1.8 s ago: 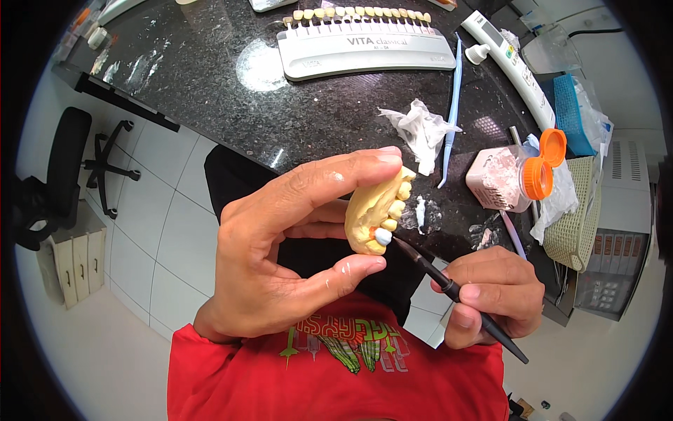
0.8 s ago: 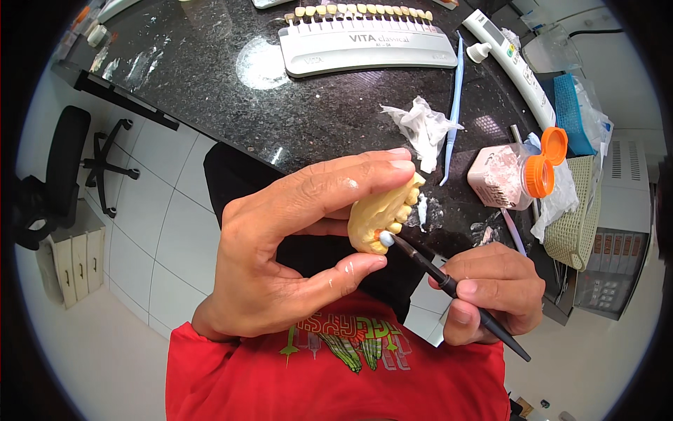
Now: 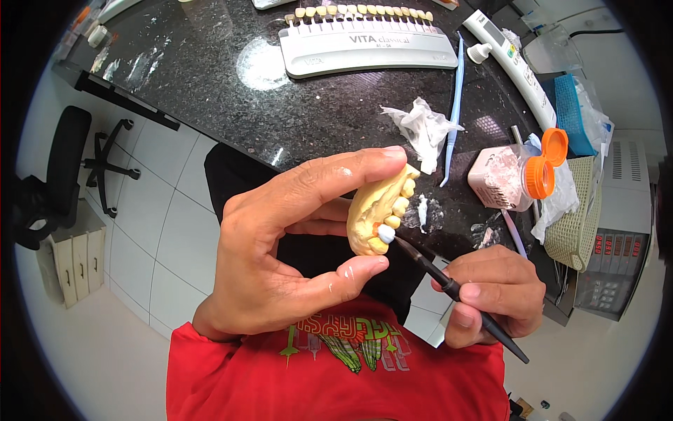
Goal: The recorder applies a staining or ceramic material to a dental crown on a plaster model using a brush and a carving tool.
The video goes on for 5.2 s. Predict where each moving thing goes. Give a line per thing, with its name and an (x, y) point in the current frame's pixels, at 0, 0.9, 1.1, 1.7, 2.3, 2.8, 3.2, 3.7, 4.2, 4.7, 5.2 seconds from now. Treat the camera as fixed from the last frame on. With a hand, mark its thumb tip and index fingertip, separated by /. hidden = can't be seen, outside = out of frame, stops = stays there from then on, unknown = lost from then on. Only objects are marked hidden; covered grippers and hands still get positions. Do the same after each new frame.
yellow plaster dental model with crown: (379, 209) (376, 211) (376, 212) (382, 213) (383, 220) (411, 254) (408, 275) (407, 237) (404, 219) (403, 198) (402, 199)
black-handled carving tool: (460, 296) (466, 294) (465, 297) (463, 297) (509, 253) (493, 271) (501, 274) (509, 286) (501, 286) (486, 292) (467, 283)
left hand: (383, 268)/(383, 156) (409, 287)/(355, 166) (407, 294)/(354, 168) (407, 288)/(361, 166) (415, 289)/(375, 159) (408, 311)/(371, 178) (403, 312)/(359, 223) (412, 277)/(347, 229) (403, 257)/(364, 169) (406, 194)/(410, 142) (394, 191)/(419, 151)
right hand: (447, 307)/(468, 287) (451, 299)/(483, 284) (453, 308)/(480, 289) (435, 311)/(469, 293) (453, 286)/(473, 256) (424, 279)/(457, 263) (442, 280)/(468, 259) (482, 299)/(494, 262) (471, 299)/(503, 288) (464, 299)/(500, 287) (444, 294)/(478, 281)

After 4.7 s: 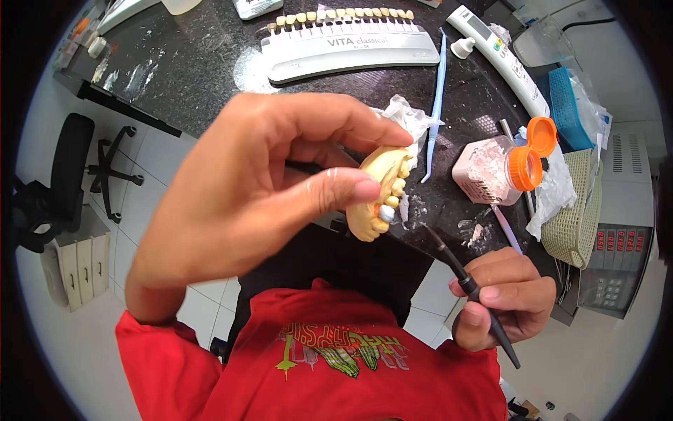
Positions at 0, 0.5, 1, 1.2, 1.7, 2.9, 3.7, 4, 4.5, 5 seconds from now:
black-handled carving tool: (474, 292) (454, 283) (449, 284) (448, 284) (447, 285) (442, 286) stops
left hand: (382, 191)/(390, 139) (372, 189)/(399, 148) stops
right hand: (452, 299)/(489, 286) (432, 294)/(464, 280) (427, 291)/(456, 282) (427, 291)/(458, 283) (428, 294)/(456, 286) (433, 292)/(458, 283) (428, 294)/(456, 288) stops

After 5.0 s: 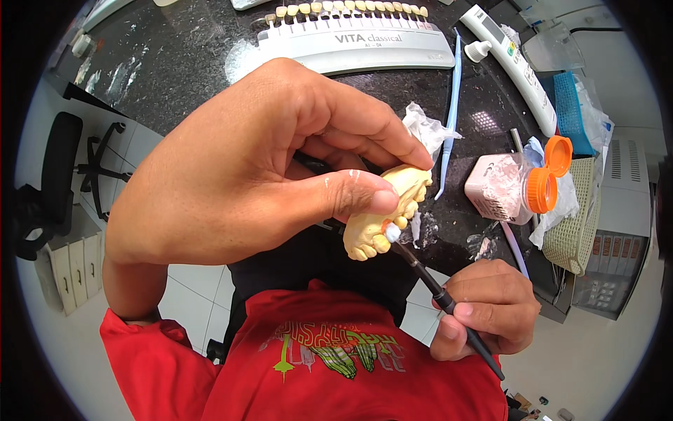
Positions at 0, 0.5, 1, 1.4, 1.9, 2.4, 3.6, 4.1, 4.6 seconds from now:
right hand: (435, 308)/(460, 307) (432, 308)/(460, 306) (434, 309)/(462, 306) (432, 307)/(462, 304) (430, 305)/(459, 304) (430, 305)/(459, 304) (427, 304)/(448, 303) (427, 304)/(448, 303) (423, 314)/(449, 305)

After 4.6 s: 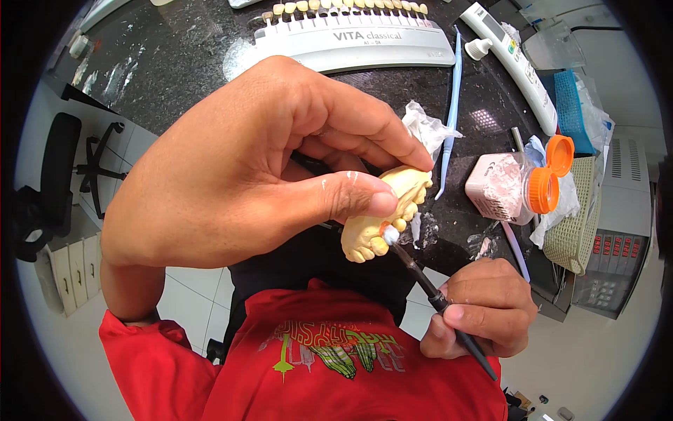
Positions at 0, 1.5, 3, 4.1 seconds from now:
right hand: (423, 316)/(449, 306) (427, 309)/(449, 307) stops

